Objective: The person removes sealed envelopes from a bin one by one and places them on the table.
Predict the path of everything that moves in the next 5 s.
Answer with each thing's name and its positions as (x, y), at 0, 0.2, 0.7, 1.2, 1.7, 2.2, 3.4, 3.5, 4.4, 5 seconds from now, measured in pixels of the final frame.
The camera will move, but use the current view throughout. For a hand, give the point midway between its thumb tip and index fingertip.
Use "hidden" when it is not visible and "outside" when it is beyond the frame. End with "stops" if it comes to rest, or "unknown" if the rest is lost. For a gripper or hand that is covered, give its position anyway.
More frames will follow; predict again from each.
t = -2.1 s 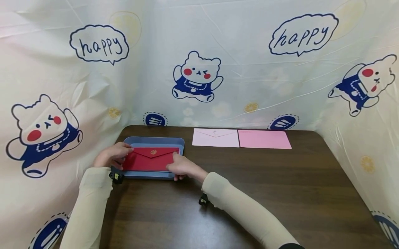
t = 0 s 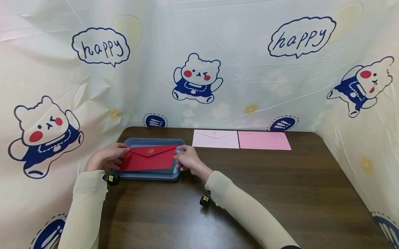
red envelope with gold seal: (148, 158) (151, 159) (151, 161) (153, 163) (155, 163) (156, 163) (163, 159) (164, 158) (172, 157) (178, 159)
left hand: (122, 150) (122, 150) (125, 150) (135, 156) (133, 157) (131, 157) (117, 154) (114, 156) (103, 164) (104, 165)
right hand: (169, 153) (168, 154) (169, 157) (171, 159) (174, 158) (173, 158) (181, 156) (182, 156) (190, 155) (197, 156)

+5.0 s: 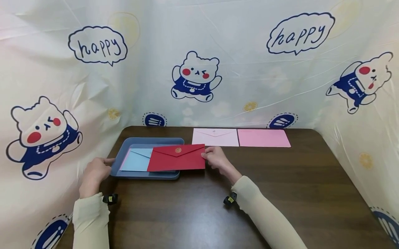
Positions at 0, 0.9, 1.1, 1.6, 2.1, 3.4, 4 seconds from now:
red envelope with gold seal: (178, 158) (186, 158) (188, 157) (193, 156) (198, 156) (207, 157) (212, 158)
right hand: (196, 155) (205, 155) (206, 155) (211, 155) (216, 155) (226, 156) (231, 157)

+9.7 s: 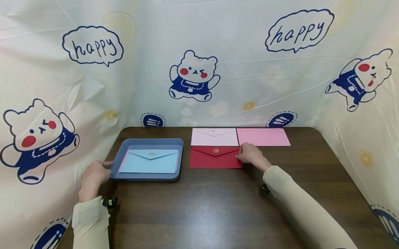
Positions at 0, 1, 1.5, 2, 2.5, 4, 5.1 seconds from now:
right hand: (233, 157) (231, 163) (231, 168) stops

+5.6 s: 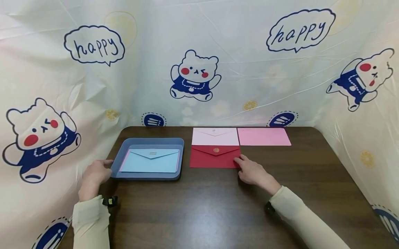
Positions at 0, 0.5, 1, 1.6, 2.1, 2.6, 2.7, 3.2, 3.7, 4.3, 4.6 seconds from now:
left hand: (103, 168) (101, 166) (100, 161) (107, 154) (111, 152) (118, 151) (119, 151) (123, 151) (123, 153) stops
right hand: (231, 166) (231, 162) (226, 158) (211, 153) (192, 148) (179, 148) (177, 149) (167, 151) (163, 153) (163, 156) (164, 157)

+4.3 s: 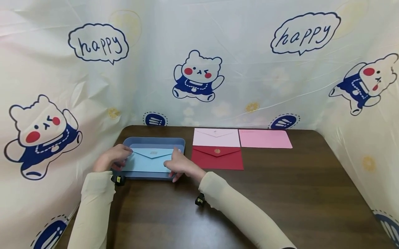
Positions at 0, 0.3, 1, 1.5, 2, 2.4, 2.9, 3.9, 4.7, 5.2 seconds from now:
light blue envelope: (150, 160) (150, 160) (151, 160) (150, 159) (149, 159) (149, 158) (149, 159) (154, 157) (159, 156) (160, 157)
right hand: (164, 156) (165, 157) (166, 158) (167, 156) (169, 154) (170, 152) (167, 159) (172, 157) (176, 155) (178, 156)

